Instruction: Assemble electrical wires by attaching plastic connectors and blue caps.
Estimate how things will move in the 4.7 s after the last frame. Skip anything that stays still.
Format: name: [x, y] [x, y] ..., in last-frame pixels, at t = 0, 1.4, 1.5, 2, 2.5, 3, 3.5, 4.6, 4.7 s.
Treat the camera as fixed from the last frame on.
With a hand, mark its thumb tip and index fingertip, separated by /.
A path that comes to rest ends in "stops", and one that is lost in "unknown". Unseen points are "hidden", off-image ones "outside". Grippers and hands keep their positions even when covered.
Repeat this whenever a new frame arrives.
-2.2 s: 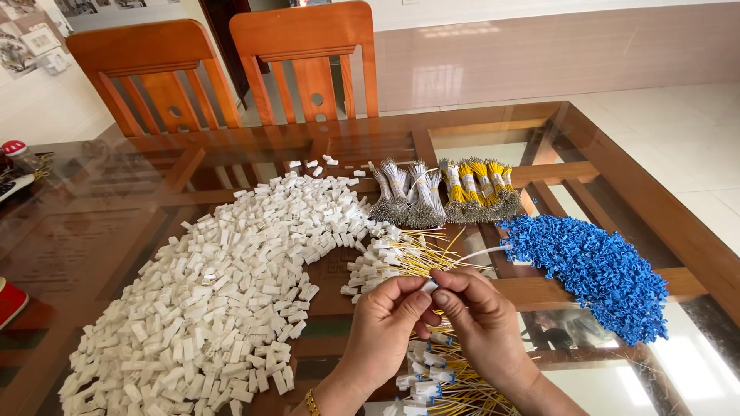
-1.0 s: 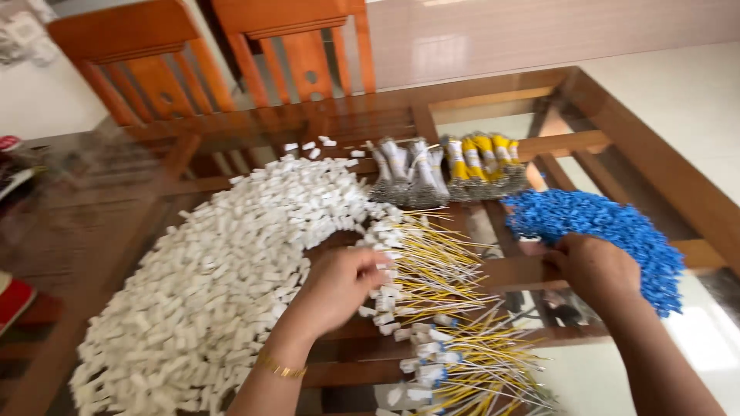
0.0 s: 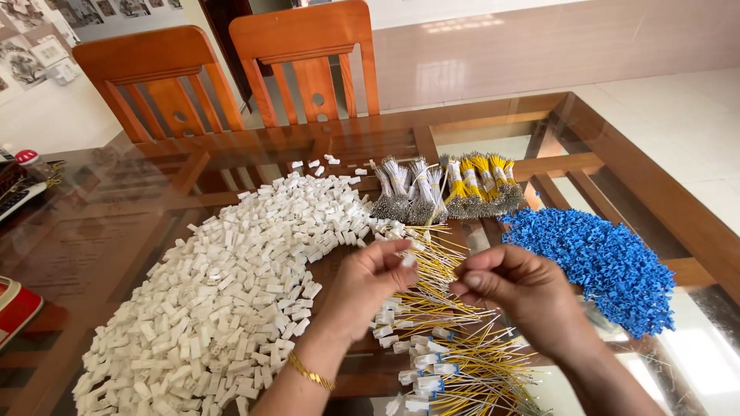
white connector with yellow and white wires: [409, 257] [437, 314] [444, 347] hidden hidden hidden hidden hidden hidden
white connector with yellow and white wires: hidden hidden hidden hidden hidden [398, 229] [431, 269] [440, 274] [440, 275]
small blue cap: hidden [445, 314] [455, 349] hidden hidden hidden hidden hidden hidden
small blue cap: hidden hidden hidden hidden hidden [474, 257] [454, 273] hidden hidden
left hand: [416, 273]/[415, 245] [441, 328]/[447, 315] [442, 367]/[452, 350] [361, 252]/[370, 244] [375, 234]/[387, 226] [401, 246]/[398, 226] [429, 284]/[436, 265] [435, 289]/[441, 271] [435, 289]/[442, 272]
right hand: [474, 279]/[466, 270] [543, 248]/[542, 241] [546, 263]/[546, 259] [539, 254]/[547, 259] [544, 259]/[551, 248] [480, 262]/[469, 252] [462, 279]/[448, 266] [443, 286]/[437, 268] [443, 286]/[436, 269]

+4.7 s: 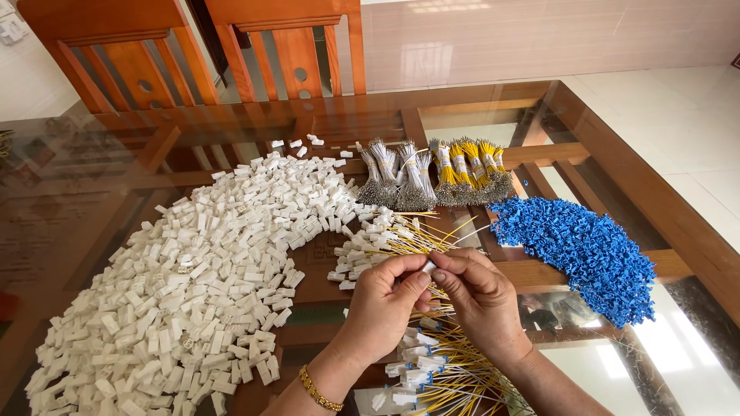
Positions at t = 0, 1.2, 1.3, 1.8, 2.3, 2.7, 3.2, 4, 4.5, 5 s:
white connector with yellow and white wires: [430, 266] [460, 384] stops
white connector with yellow and white wires: hidden hidden hidden hidden [361, 218] [428, 268] [430, 265] [434, 273] [426, 270] [433, 330]
small blue cap: hidden hidden hidden hidden [481, 241] [449, 268] [434, 273] [440, 276] [441, 303] [443, 331]
left hand: [426, 282]/[433, 263] [350, 256]/[353, 243] [351, 248]/[357, 238] [359, 263]/[357, 260] [366, 236]/[364, 211] [424, 281]/[428, 262] [427, 284]/[430, 268] [438, 293]/[441, 283] [427, 284]/[430, 269] [433, 343]/[441, 330]
right hand: [434, 278]/[428, 260] [533, 248]/[539, 251] [532, 247]/[538, 252] [543, 241]/[551, 248] [493, 242]/[477, 233] [461, 265]/[447, 262] [443, 275]/[441, 269] [446, 275]/[441, 270] [438, 290]/[425, 269] [532, 252]/[532, 249]

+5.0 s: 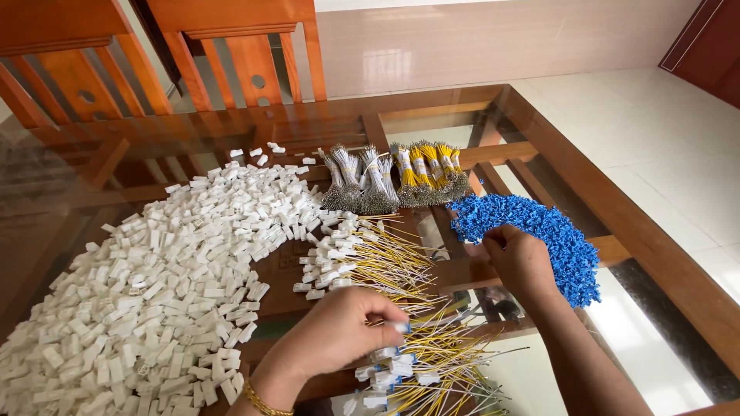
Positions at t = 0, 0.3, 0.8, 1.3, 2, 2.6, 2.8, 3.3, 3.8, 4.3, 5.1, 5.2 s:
white connector with yellow and white wires: hidden hidden [348, 268] [330, 224] [368, 247] [377, 254] [378, 253] [379, 256] [377, 256] [373, 256] [391, 262] [390, 261]
left hand: [398, 340]/[405, 327] [352, 296]/[355, 280] [353, 279]/[353, 264] [326, 232]/[329, 221] [361, 253]/[365, 236] [370, 264]/[379, 250] [371, 265]/[378, 251] [374, 267]/[380, 253] [371, 266]/[378, 253] [371, 265]/[377, 254] [388, 275]/[395, 262] [388, 275]/[394, 258]
right hand: [490, 244]/[490, 241] [482, 246]/[495, 246] [476, 244]/[484, 239] [486, 245]/[489, 238] [475, 250]/[477, 243] [489, 243]/[486, 238] [490, 245]/[488, 242] [475, 254]/[479, 258] [463, 247]/[468, 247] [419, 260]/[411, 258] [408, 269]/[398, 262] [409, 270]/[399, 261]

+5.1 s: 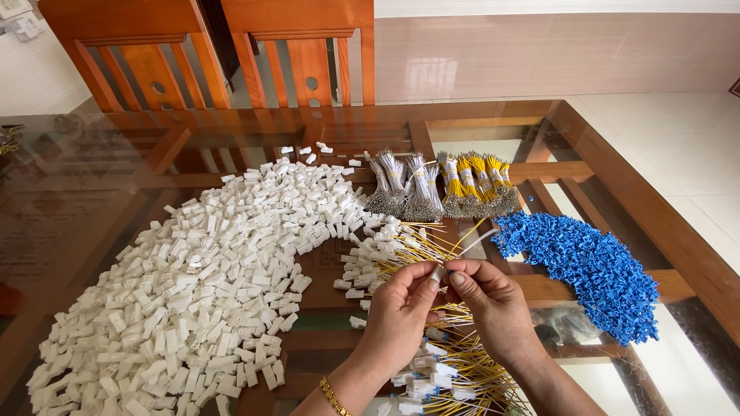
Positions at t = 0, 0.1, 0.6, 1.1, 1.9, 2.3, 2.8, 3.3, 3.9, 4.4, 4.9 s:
white connector with yellow and white wires: [439, 270] [438, 269] [446, 274] [448, 279] [443, 276] [443, 274] [433, 271] [446, 350] hidden hidden hidden
left hand: [439, 283]/[444, 271] [438, 283]/[444, 267] [445, 291]/[451, 276] [447, 289]/[456, 275] [441, 287]/[450, 273] [440, 289]/[447, 273] [428, 282]/[439, 266] [433, 377]/[445, 353] [387, 257]/[386, 247] [372, 254]/[378, 249] [373, 246]/[378, 241]
right hand: [455, 280]/[444, 272] [456, 281]/[446, 271] [458, 280]/[455, 272] [456, 282]/[452, 274] [455, 281]/[446, 271] [447, 283]/[441, 266] [447, 284]/[434, 268] [510, 275]/[512, 274] [526, 263]/[519, 254] [521, 256]/[513, 254] [467, 283]/[456, 277]

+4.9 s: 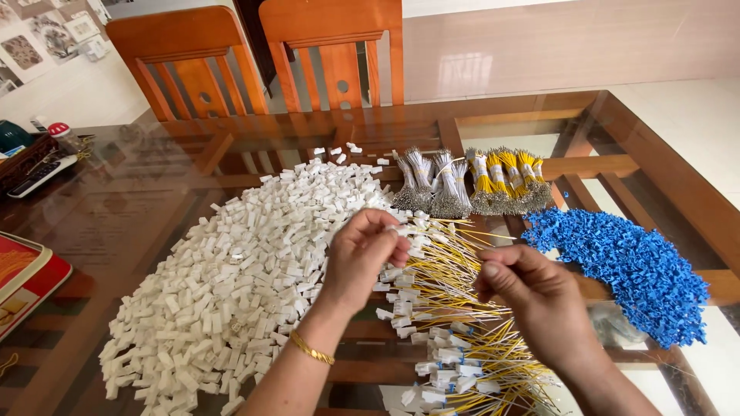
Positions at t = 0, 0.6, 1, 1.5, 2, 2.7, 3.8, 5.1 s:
white connector with yellow and white wires: [400, 231] [452, 276] [450, 278] [441, 273] [458, 346] hidden hidden hidden
white connector with yellow and white wires: hidden hidden hidden hidden hidden [406, 296] [460, 278] [456, 277]
left hand: [395, 236]/[400, 231] [445, 291]/[454, 270] [447, 292]/[453, 269] [440, 284]/[445, 265] [456, 359]/[462, 344] [399, 300]/[403, 295] [458, 288]/[464, 278] [457, 286]/[460, 279]
right hand: [488, 272]/[478, 267] [469, 278]/[459, 269] [460, 281]/[454, 275] [451, 295]/[440, 264] [561, 254]/[557, 247] [538, 257]/[552, 263] [472, 282]/[473, 274] [483, 283]/[482, 280]

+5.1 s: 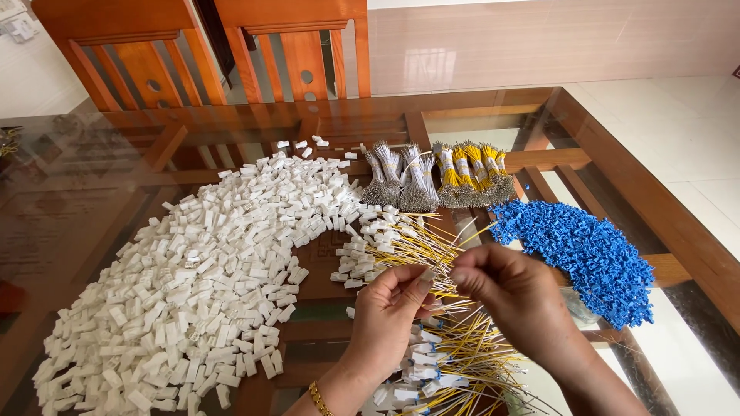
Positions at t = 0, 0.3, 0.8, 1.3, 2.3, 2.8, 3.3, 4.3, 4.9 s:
white connector with yellow and white wires: [429, 274] [428, 273] [421, 275] [424, 291] hidden hidden hidden hidden hidden
white connector with yellow and white wires: hidden hidden hidden hidden [353, 283] [366, 246] [421, 285] [414, 279] [434, 332]
small blue cap: hidden hidden hidden hidden hidden [465, 264] [432, 281] hidden [444, 319]
left hand: [430, 283]/[433, 276] [428, 282]/[429, 275] [422, 286]/[426, 273] [423, 298]/[430, 292] [347, 291]/[348, 282] [367, 264]/[368, 234] [428, 309]/[424, 296] [424, 293]/[424, 282] [432, 364]/[433, 328]
right hand: [456, 279]/[455, 276] [462, 309]/[464, 313] [428, 282]/[422, 271] [510, 242]/[509, 220] [509, 239]/[505, 233] [473, 275]/[463, 260] [441, 291]/[431, 277] [436, 306]/[417, 274] [512, 242]/[519, 245]

